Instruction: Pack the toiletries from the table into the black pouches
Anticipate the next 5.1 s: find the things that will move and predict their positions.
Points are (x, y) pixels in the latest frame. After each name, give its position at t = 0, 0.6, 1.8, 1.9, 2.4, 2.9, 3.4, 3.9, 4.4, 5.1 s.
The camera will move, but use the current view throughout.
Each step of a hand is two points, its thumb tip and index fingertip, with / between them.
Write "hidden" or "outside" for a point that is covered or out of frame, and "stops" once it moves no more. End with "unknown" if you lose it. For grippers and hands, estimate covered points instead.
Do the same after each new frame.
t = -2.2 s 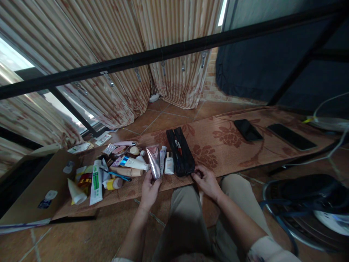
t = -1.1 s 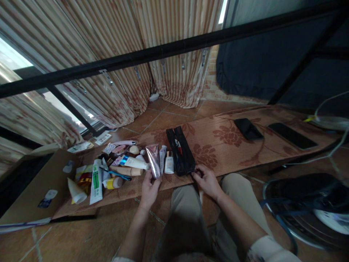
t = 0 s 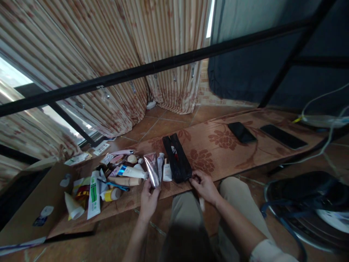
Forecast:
shiny rose-silver tube: (152, 170) (153, 165) (175, 156) (176, 156) (177, 156) (182, 161) stops
crumpled pale lavender tube: (160, 166) (160, 166) (160, 166) (160, 166) (160, 166) (160, 166) (160, 166) (157, 169) (157, 166) (151, 170)
left hand: (159, 186)/(157, 179) (158, 179)/(155, 173) (174, 164)/(168, 163) (174, 166)/(169, 165) (184, 171)/(186, 169) (189, 175)/(189, 170) (180, 176)/(180, 165) (160, 186)/(158, 176) (160, 179)/(160, 173) (157, 180)/(157, 177)

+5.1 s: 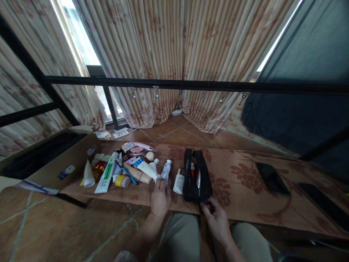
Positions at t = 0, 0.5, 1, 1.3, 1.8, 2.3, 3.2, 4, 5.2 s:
small white bottle with gold cap: (179, 183) (179, 180) (170, 176) (169, 179) (171, 180) (175, 182) (172, 182) (172, 181) (171, 187)
left hand: (167, 186)/(168, 183) (181, 194)/(184, 181) (170, 188)/(173, 178) (171, 185)/(171, 176) (172, 185)/(171, 176) (176, 188)/(173, 177) (173, 187)/(171, 184) (172, 186)/(169, 178) (128, 183)/(120, 175)

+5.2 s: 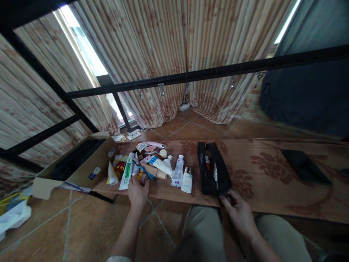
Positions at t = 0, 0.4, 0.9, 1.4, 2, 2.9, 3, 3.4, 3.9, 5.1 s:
small white bottle with gold cap: (187, 180) (187, 180) (187, 180) (187, 180) (187, 180) (188, 174) (189, 177) (187, 174) (179, 169) (182, 173)
crumpled pale lavender tube: (178, 172) (178, 172) (178, 172) (178, 172) (178, 172) (178, 172) (178, 172) (178, 172) (174, 163) (174, 166)
yellow bottle with pink cap: (142, 178) (145, 177) (184, 169) (206, 154) stops
left hand: (146, 179)/(138, 172) (143, 176)/(143, 175) (187, 170)/(185, 165) (212, 157)/(208, 150) (211, 157)/(211, 152) (194, 172)/(194, 164) (194, 182)/(195, 173) (191, 185)/(193, 179) (185, 177)/(183, 171) (178, 183)/(177, 182)

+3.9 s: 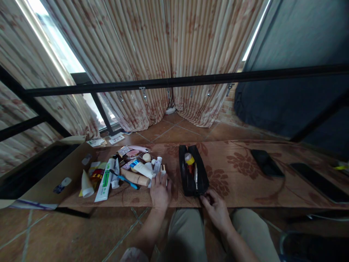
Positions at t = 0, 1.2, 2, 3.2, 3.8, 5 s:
left hand: (169, 181)/(167, 175) (161, 188)/(160, 187) stops

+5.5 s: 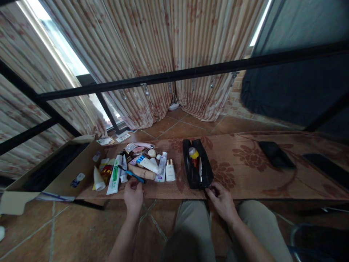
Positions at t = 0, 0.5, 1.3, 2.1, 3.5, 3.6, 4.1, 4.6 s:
blue toothbrush: (133, 175) (143, 174) (162, 174) (166, 172) (162, 171) (163, 171) (167, 171) (171, 171)

